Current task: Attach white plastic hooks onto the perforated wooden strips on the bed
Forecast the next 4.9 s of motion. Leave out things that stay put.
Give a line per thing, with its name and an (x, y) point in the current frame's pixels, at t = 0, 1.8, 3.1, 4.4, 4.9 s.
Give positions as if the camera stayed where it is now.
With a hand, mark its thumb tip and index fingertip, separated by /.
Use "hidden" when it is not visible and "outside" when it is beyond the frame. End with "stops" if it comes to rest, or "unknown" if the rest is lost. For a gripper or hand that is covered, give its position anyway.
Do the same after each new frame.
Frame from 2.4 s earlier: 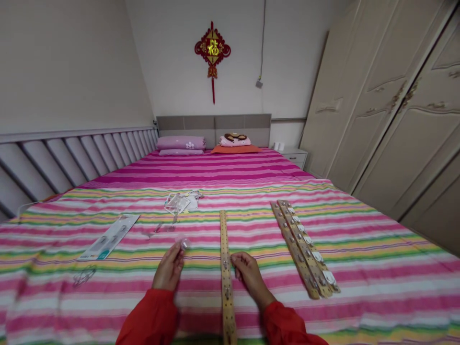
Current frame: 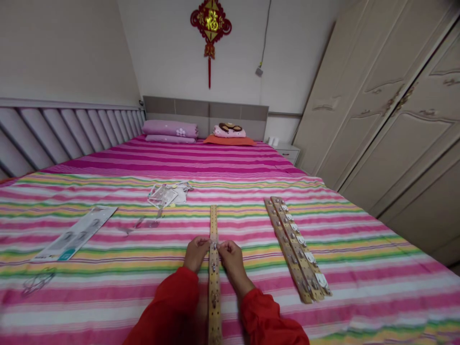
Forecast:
clear adhesive hook: (127, 231) (118, 233) (189, 266) outside (218, 313)
left hand: (214, 240)/(210, 241) (120, 234)/(122, 228) (188, 268)/(188, 264) (204, 323)/(203, 315) (205, 312)/(203, 307)
right hand: (218, 244)/(221, 250) (222, 242)/(222, 249) (225, 267)/(223, 273) (214, 318)/(209, 326) (235, 286)/(227, 302)

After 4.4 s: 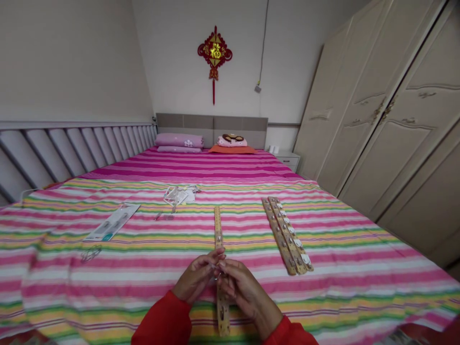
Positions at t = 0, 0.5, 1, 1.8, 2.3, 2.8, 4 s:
clear adhesive hook: (216, 271) (221, 258) (221, 257) (218, 248) (219, 250) (217, 233) (218, 225)
left hand: (212, 266)/(211, 265) (213, 261)/(211, 259) (212, 261)/(211, 256) (213, 245)/(212, 243) (218, 254)/(221, 254) (216, 231)/(214, 232) (218, 221)/(215, 224)
right hand: (219, 261)/(215, 269) (233, 248)/(228, 260) (227, 257)/(224, 254) (228, 246)/(228, 247) (224, 250)/(217, 246) (222, 233)/(224, 237) (222, 223)/(224, 227)

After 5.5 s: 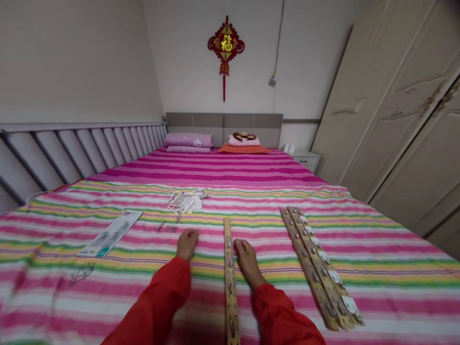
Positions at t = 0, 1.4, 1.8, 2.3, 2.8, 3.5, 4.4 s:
clear adhesive hook: (172, 229) (208, 267) (219, 291) (225, 297) (228, 302) (229, 283) (228, 227)
left hand: (200, 231)/(198, 233) (209, 269)/(206, 263) (216, 287)/(210, 290) (227, 312)/(218, 309) (219, 304)/(216, 302) (227, 279)/(224, 277) (227, 225)/(224, 226)
right hand: (237, 240)/(236, 248) (242, 253)/(241, 258) (225, 298)/(232, 281) (233, 299)/(232, 299) (240, 293)/(240, 299) (236, 272)/(238, 277) (231, 221)/(234, 227)

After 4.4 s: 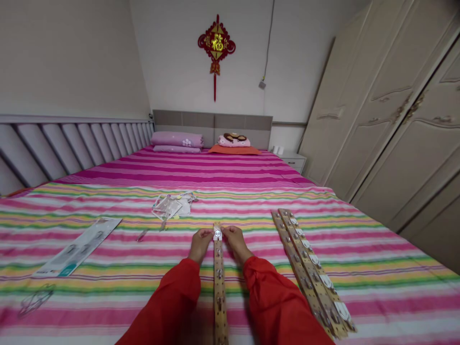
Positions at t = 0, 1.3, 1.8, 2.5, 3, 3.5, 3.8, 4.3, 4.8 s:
clear adhesive hook: (163, 225) (163, 225) (163, 225) (163, 225) (163, 225) (163, 224) (160, 226) (194, 265) (212, 281)
left hand: (216, 231)/(214, 232) (216, 235)/(212, 233) (215, 236)/(215, 232) (215, 237)/(215, 232) (196, 230)/(196, 227) (164, 229)/(162, 229) (158, 232)/(158, 233) (193, 275)/(192, 266) (212, 291)/(208, 284)

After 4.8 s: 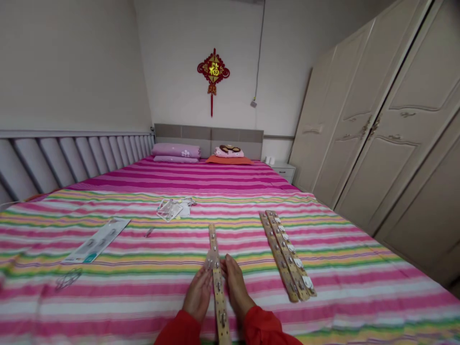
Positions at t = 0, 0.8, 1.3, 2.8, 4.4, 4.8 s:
clear adhesive hook: (209, 263) (210, 268) (215, 272) (214, 249) (210, 227) (211, 229)
left hand: (209, 271)/(206, 264) (206, 275)/(202, 274) (213, 281)/(206, 279) (207, 250)/(207, 252) (209, 228)/(207, 229) (210, 230)/(208, 226)
right hand: (227, 256)/(222, 258) (225, 270)/(223, 276) (225, 275)/(224, 276) (217, 249)/(219, 255) (214, 228)/(214, 229) (214, 230)/(212, 226)

